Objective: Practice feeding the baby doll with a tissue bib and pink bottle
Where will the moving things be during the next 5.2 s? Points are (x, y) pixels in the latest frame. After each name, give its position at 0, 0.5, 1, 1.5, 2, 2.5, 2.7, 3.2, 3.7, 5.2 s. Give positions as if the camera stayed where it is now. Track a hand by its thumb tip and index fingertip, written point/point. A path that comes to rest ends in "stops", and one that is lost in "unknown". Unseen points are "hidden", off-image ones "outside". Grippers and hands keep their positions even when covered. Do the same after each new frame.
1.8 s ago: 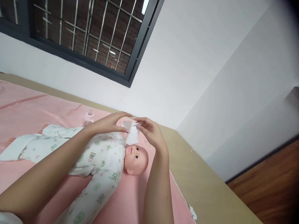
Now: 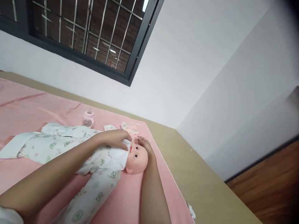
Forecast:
white tissue: (120, 155) (121, 151) (123, 149) (124, 147) (125, 148) (125, 146) (125, 146) (123, 153) (121, 154) (125, 145)
left hand: (127, 148)/(125, 149) (126, 144)/(127, 145) (127, 143)/(131, 144) (129, 142)/(132, 143) (130, 145)/(132, 147) (128, 142)/(131, 142) (127, 141)/(131, 141) (128, 149)/(132, 148) (126, 151)/(128, 150) (128, 141)/(131, 143)

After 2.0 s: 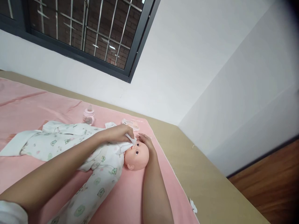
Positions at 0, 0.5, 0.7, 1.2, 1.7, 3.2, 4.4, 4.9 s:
white tissue: (126, 145) (126, 143) (126, 143) (123, 149) (122, 150) (126, 142) (128, 137) (128, 128)
left hand: (131, 142)/(133, 144) (129, 139)/(132, 139) (128, 138)/(132, 138) (129, 145)/(133, 144) (127, 148)/(129, 147) (129, 138)/(132, 140) (129, 134)/(131, 133) (124, 139)/(130, 123)
right hand: (139, 135)/(139, 134) (140, 135)/(139, 134) (140, 135)/(139, 134) (139, 136)/(139, 134) (139, 136)/(139, 134) (139, 134)/(140, 134) (142, 131)/(141, 129) (130, 122)/(128, 122)

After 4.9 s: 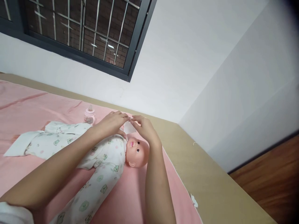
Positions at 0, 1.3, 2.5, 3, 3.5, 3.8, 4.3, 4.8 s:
pink baby bottle: (90, 116) (88, 113) (89, 115) (89, 115) (89, 114) (88, 114) (110, 114) (121, 124)
clear bottle cap: hidden hidden (150, 137) (150, 137) (150, 137) (150, 136) (157, 113) (130, 113)
left hand: (125, 137)/(131, 121) (91, 115)/(85, 103) (90, 121)/(85, 111) (93, 120)/(86, 109) unknown
right hand: (131, 121)/(128, 121) (135, 126)/(136, 118) (147, 137)/(155, 132) (149, 137)/(155, 134) (148, 137)/(155, 134) (149, 136)/(155, 133) (154, 115)/(161, 108) (130, 120)/(135, 100)

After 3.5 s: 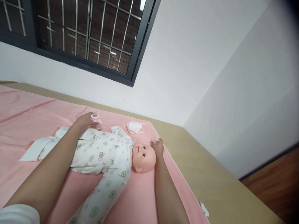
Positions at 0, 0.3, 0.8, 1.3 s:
pink baby bottle: (95, 120) (95, 120) (117, 121) (128, 130)
clear bottle cap: (155, 141) (155, 141) (161, 118) (136, 119)
right hand: (153, 141)/(159, 138) (153, 140)/(159, 137) (159, 120)/(165, 113) (137, 126)/(140, 107)

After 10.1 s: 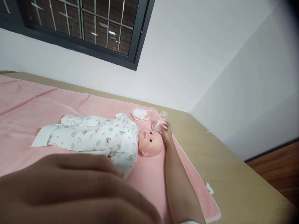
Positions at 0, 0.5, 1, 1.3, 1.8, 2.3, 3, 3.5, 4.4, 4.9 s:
pink baby bottle: (159, 124) (159, 123) (159, 123) (159, 123) (159, 123) (164, 108) (138, 111) (134, 112) (100, 105) (96, 107)
clear bottle cap: (164, 116) (163, 116) (163, 116) (163, 116) (163, 116) (173, 99) (142, 98) (145, 105) (160, 128) (159, 128)
right hand: (161, 128)/(166, 121) (161, 128)/(166, 122) (163, 125)/(167, 119) (159, 126)/(165, 118) (155, 126)/(162, 117) (159, 112)/(170, 100) (135, 123)/(146, 93) (141, 111)/(152, 90) (159, 127)/(165, 121) (156, 128)/(165, 123)

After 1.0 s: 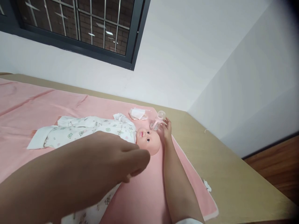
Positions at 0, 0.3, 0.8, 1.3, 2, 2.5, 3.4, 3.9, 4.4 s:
pink baby bottle: (157, 123) (157, 122) (157, 122) (161, 107) (134, 110) (130, 111) (98, 105) (93, 107) (92, 108)
clear bottle cap: (161, 115) (161, 115) (161, 115) (169, 97) (138, 97) (141, 104) (158, 127) stops
left hand: (119, 165)/(123, 174) (127, 133)/(133, 138) (119, 138)/(132, 141) (137, 117)/(137, 109) (137, 119)/(138, 102) (132, 117)/(139, 108) (98, 109)/(98, 102) (94, 113)/(93, 104) (99, 103)/(93, 94)
right hand: (161, 124)/(165, 118) (157, 125)/(164, 117) (153, 125)/(160, 116) (156, 111)/(167, 99) (131, 122)/(142, 92) (137, 110)/(148, 89) (157, 127)/(163, 121) (154, 128)/(163, 123) (156, 125)/(163, 122)

